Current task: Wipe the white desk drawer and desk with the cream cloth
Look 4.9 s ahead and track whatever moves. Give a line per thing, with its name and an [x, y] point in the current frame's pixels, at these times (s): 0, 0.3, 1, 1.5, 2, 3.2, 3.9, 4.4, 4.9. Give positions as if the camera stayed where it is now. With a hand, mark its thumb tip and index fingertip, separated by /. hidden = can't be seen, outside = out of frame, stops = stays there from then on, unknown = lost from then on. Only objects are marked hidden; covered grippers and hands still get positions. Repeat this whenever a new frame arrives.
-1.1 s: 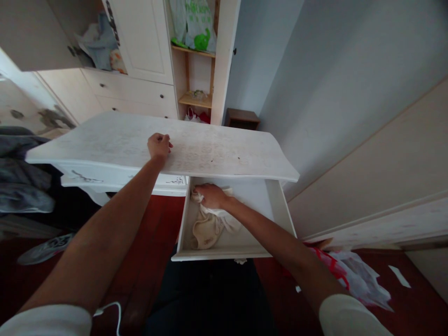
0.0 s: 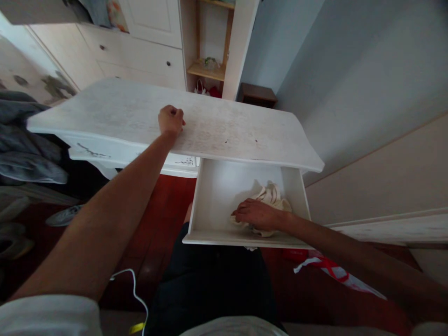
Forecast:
cream cloth: [267, 205] [260, 207] [202, 213] [241, 220] [294, 223] [271, 177] [267, 177] [272, 193] [280, 221]
right hand: [246, 220]/[235, 222] [249, 185]/[240, 180] [192, 235]/[180, 241] [252, 247]/[240, 252] [315, 248]/[292, 242] [284, 185]/[280, 170] [270, 180]/[264, 164] [276, 199]/[271, 183] [282, 225]/[274, 219]

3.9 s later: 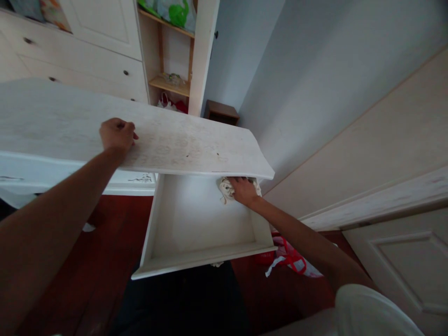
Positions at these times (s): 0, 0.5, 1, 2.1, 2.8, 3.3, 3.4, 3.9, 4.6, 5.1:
cream cloth: [231, 189] [236, 203] [244, 230] [189, 224] [238, 211] [227, 190] [230, 178] [230, 143] [228, 152] [228, 152]
right hand: [234, 191]/[228, 177] [240, 209]/[236, 193] [247, 234]/[240, 229] [206, 230]/[194, 224] [238, 199]/[237, 203] [239, 185]/[232, 173] [245, 172]/[238, 159] [240, 146]/[235, 132] [233, 177]/[234, 153] [224, 280]/[218, 286]

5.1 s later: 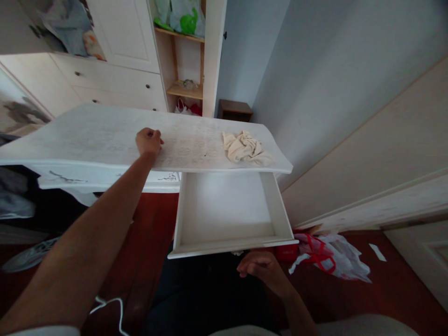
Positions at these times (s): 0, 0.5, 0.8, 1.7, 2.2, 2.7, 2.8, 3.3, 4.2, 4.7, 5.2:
cream cloth: [244, 148] [244, 148] [244, 148] [244, 148] [244, 148] [244, 148] [237, 146] [230, 147] [213, 173] [202, 190] [202, 192]
white desk drawer: [231, 211] [231, 211] [231, 209] [226, 184] [227, 179] stops
right hand: [245, 265]/[240, 271] [241, 251]/[234, 254] [245, 246]/[238, 254] [231, 184]/[229, 193] [230, 170]/[229, 180] [239, 150]/[243, 146] [233, 151]/[246, 125] [234, 153]/[234, 146] unknown

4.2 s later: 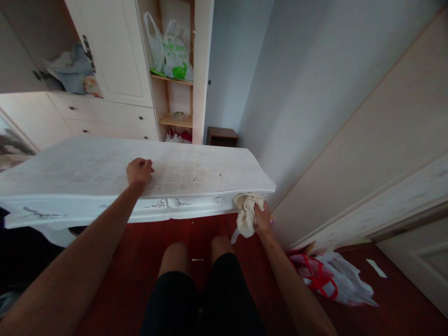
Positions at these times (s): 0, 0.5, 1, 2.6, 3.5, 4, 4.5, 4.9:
cream cloth: [203, 197] [192, 215] [192, 218] [181, 221] [224, 176] [220, 172] [218, 160] [206, 164]

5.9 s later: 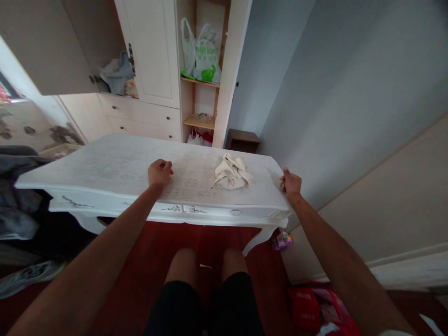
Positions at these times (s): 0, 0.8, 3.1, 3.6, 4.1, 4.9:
white desk drawer: [232, 212] [232, 212] [241, 236] [242, 253] [242, 256] [258, 263]
left hand: [170, 164]/[171, 169] [168, 163]/[168, 167] [238, 257]/[249, 263] [239, 290]/[247, 300] [240, 294]/[247, 303] outside

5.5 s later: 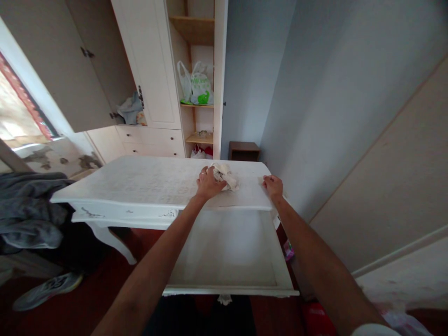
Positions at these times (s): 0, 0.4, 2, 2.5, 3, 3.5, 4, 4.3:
cream cloth: [222, 177] [222, 179] [244, 229] [257, 232] [256, 265] [254, 268] [209, 261] [212, 249]
left hand: [224, 182]/[216, 167] [230, 189]/[224, 176] [238, 217]/[233, 213] [263, 225]/[257, 211] [268, 264]/[268, 244] [248, 281]/[254, 277] [191, 242]/[199, 246] [199, 226]/[202, 230]

